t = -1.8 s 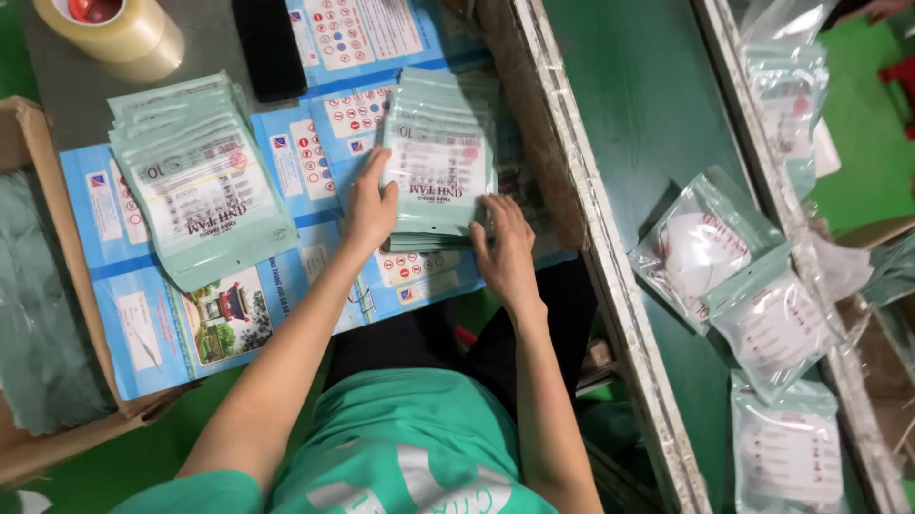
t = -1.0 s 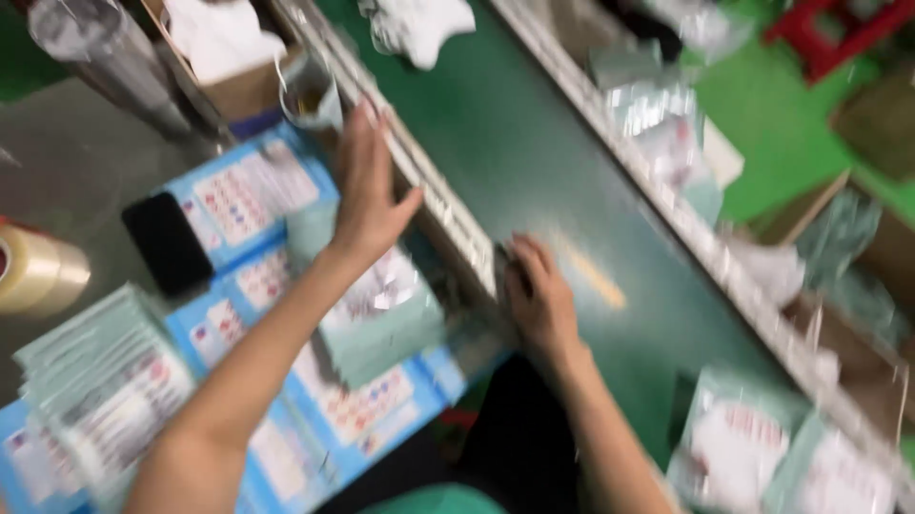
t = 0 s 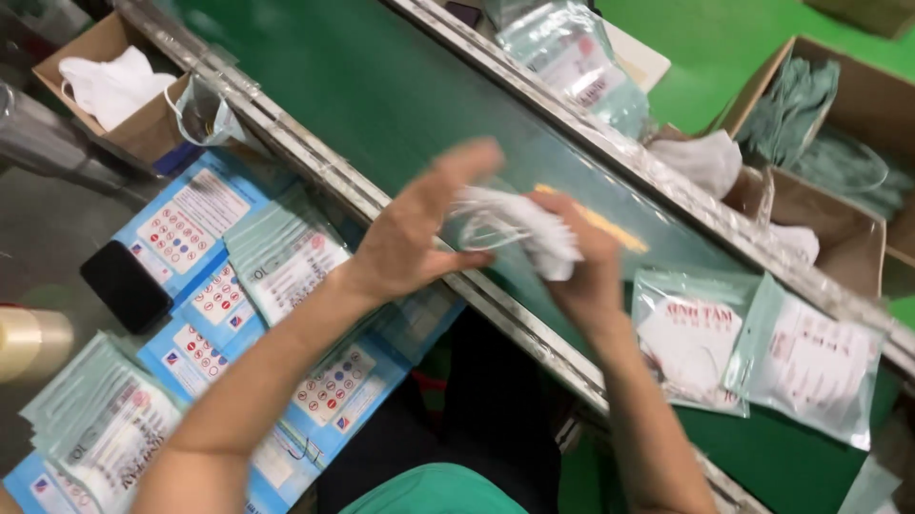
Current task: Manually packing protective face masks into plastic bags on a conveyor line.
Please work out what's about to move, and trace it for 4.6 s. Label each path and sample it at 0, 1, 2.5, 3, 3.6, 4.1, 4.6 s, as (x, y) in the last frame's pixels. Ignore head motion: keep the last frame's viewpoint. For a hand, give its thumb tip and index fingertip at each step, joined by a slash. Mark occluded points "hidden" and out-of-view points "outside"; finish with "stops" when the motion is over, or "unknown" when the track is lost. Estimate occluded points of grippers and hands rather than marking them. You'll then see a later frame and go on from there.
stack of white face masks: (518, 228) (525, 244) (454, 238) (415, 269) (364, 309) (368, 304) (411, 381)
green printed zip bag: hidden hidden hidden hidden (349, 202) (335, 231) (424, 339)
left hand: (494, 259)/(488, 160) (537, 280)/(492, 177) unknown
right hand: (516, 235)/(530, 198) (522, 272)/(577, 185) (476, 218)/(490, 192) unknown

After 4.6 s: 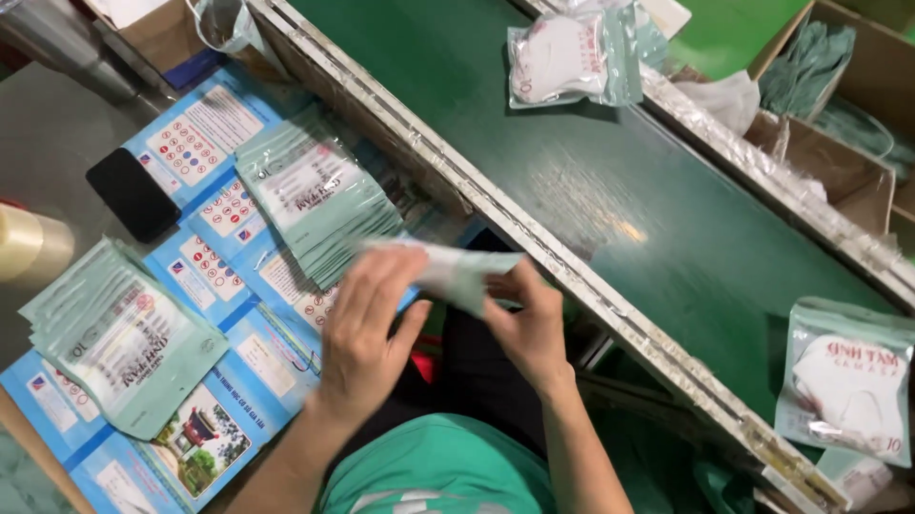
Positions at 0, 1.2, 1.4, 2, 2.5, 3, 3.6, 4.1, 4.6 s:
stack of white face masks: (436, 271) (454, 351) (460, 346) (726, 217) stops
green printed zip bag: (440, 274) (452, 337) (459, 336) (738, 230) stops
stack of white face masks: hidden hidden outside outside outside (487, 79) (566, 104) (573, 105) (537, 115)
left hand: (428, 303)/(433, 267) (442, 313)/(441, 311) (437, 320)/(431, 302) (373, 51)/outside outside (507, 121)/(518, 80) (572, 168)/(559, 71) (575, 151)/(544, 57) (401, 188)/(403, 183)
right hand: (474, 293)/(484, 266) (482, 310)/(485, 312) (491, 307)/(493, 310) (562, 204)/(573, 165) (555, 228)/(558, 210) (517, 135)/(519, 78) (549, 164)/(607, 73) (557, 148)/(617, 70) (589, 125)/(579, 101)

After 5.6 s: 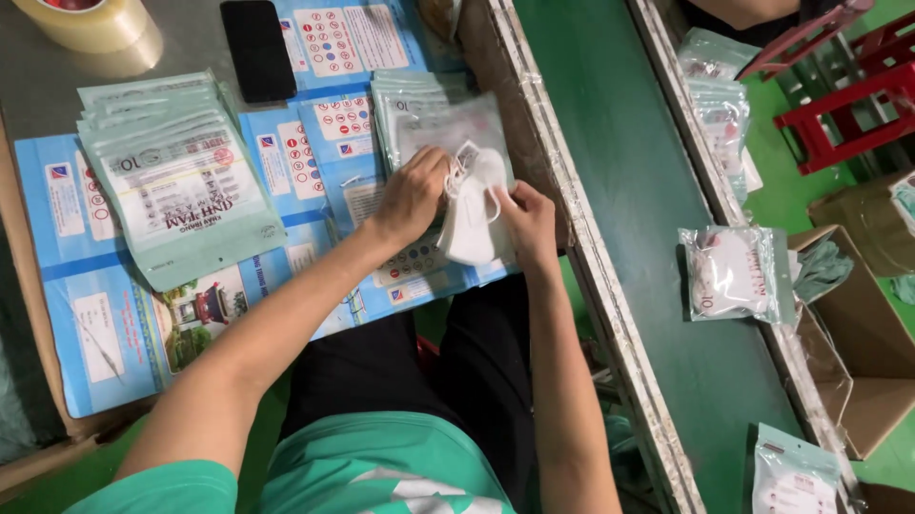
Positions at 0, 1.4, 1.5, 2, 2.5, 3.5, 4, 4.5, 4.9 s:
stack of white face masks: (473, 204) (544, 213) (564, 234) (677, 303) (665, 331) (765, 396) hidden hidden hidden
green printed zip bag: (455, 150) (529, 220) (544, 240) (618, 302) (615, 324) (755, 409) hidden hidden hidden
left hand: (440, 165)/(447, 163) (523, 335)/(523, 327) (550, 306)/(557, 288) (582, 270)/(587, 262) (597, 298)/(595, 293) (569, 342)/(579, 263) (518, 333)/(526, 254) (536, 48)/outside outside
right hand: (494, 192)/(492, 197) (572, 275)/(571, 266) (583, 296)/(601, 285) (655, 330)/(690, 325) (655, 333)/(647, 339) (713, 420)/(722, 422) (665, 312)/(723, 273) (700, 401)/(704, 381) (612, 305)/(620, 279)

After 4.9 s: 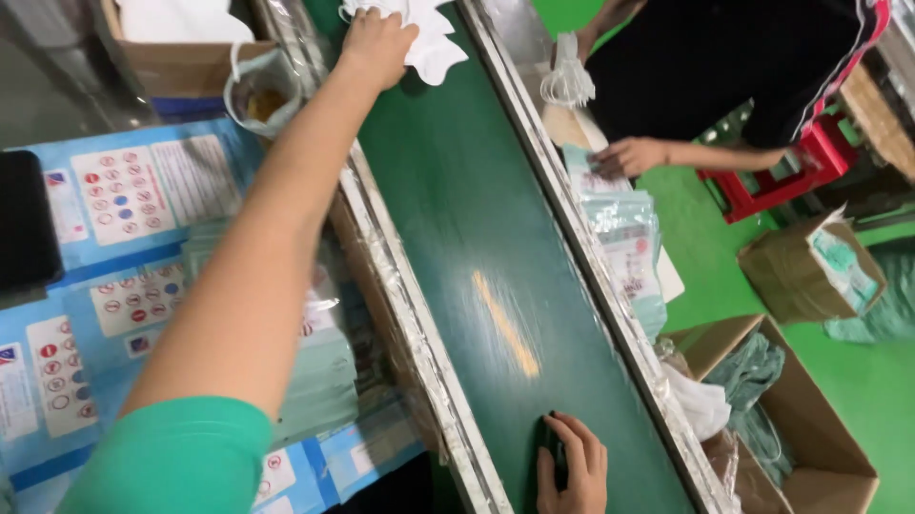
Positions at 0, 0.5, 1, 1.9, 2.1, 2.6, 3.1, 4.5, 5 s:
stack of white face masks: (415, 31) (603, 508) (641, 484) (630, 477) (628, 459) (613, 441) (552, 450) (367, 389) hidden
green printed zip bag: hidden hidden hidden hidden hidden (260, 348) (254, 337) (363, 380) outside
left hand: (401, 71)/(411, 35) (590, 474)/(628, 463) (581, 483)/(612, 426) (577, 508)/(602, 394) (573, 504)/(604, 427) (527, 493)/(553, 429) (291, 382)/(300, 378) outside/(365, 479) outside
right hand: (546, 453)/(550, 423) (581, 464)/(602, 438) (597, 508)/(706, 450) (591, 499)/(691, 441) (570, 491)/(682, 443) (621, 475)/(624, 447) (566, 488)/(557, 432) (378, 486)/(363, 458) unknown

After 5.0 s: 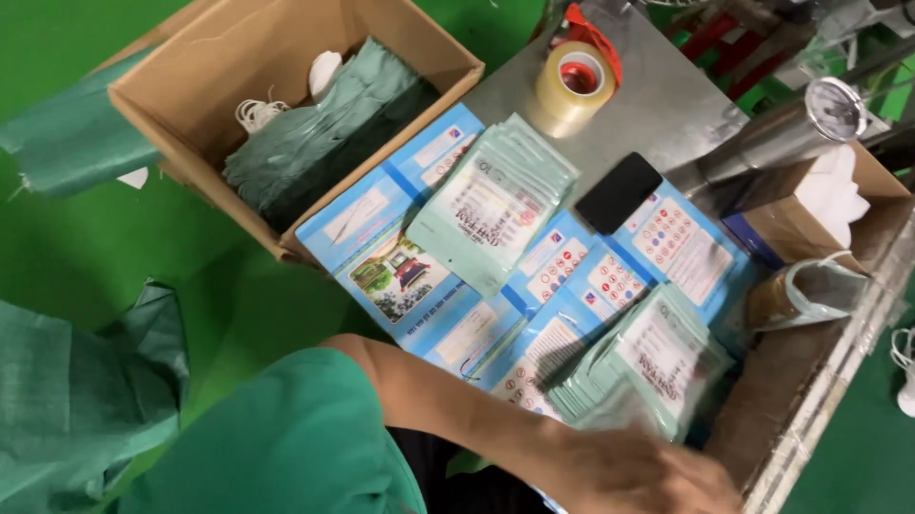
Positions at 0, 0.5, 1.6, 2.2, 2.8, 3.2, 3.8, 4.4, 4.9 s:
green printed zip bag: (626, 421) outside outside outside stops
stack of white face masks: (905, 371) (905, 371) hidden (905, 379) outside outside outside outside (752, 446)
green printed zip bag: hidden hidden hidden hidden hidden hidden (730, 412) (702, 355) (735, 369)
left hand: outside outside/(702, 513) outside (830, 393)/(830, 389) outside outside outside (651, 389)/(658, 390) (667, 401)/(682, 398)

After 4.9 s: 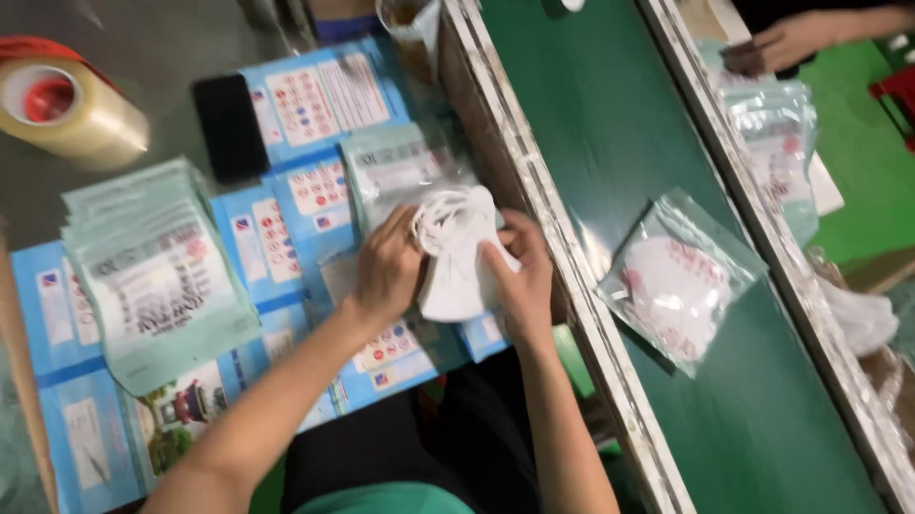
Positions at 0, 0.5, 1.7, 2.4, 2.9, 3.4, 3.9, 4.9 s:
stack of white face masks: (457, 250) (476, 263) (471, 339) (499, 406) (501, 407) hidden hidden hidden
green printed zip bag: (407, 178) (474, 173) (498, 332) (525, 400) (537, 408) hidden hidden hidden
stack of empty green zip bags: (393, 168) (393, 168) (393, 168) (393, 168) (393, 168) (393, 168) (378, 205) (381, 211)
left hand: (433, 239)/(440, 221) (460, 287)/(443, 273) (497, 348)/(505, 325) (418, 358)/(427, 346) (472, 404)/(481, 382) (355, 240)/(316, 190) (356, 228)/(326, 193) (339, 233)/(299, 192)
right hand: (486, 248)/(493, 235) (508, 266)/(527, 241) (507, 371)/(524, 358) (618, 379)/(621, 376) (551, 397)/(553, 399) (592, 427)/(589, 386) (414, 249)/(440, 203) (451, 244)/(471, 179)

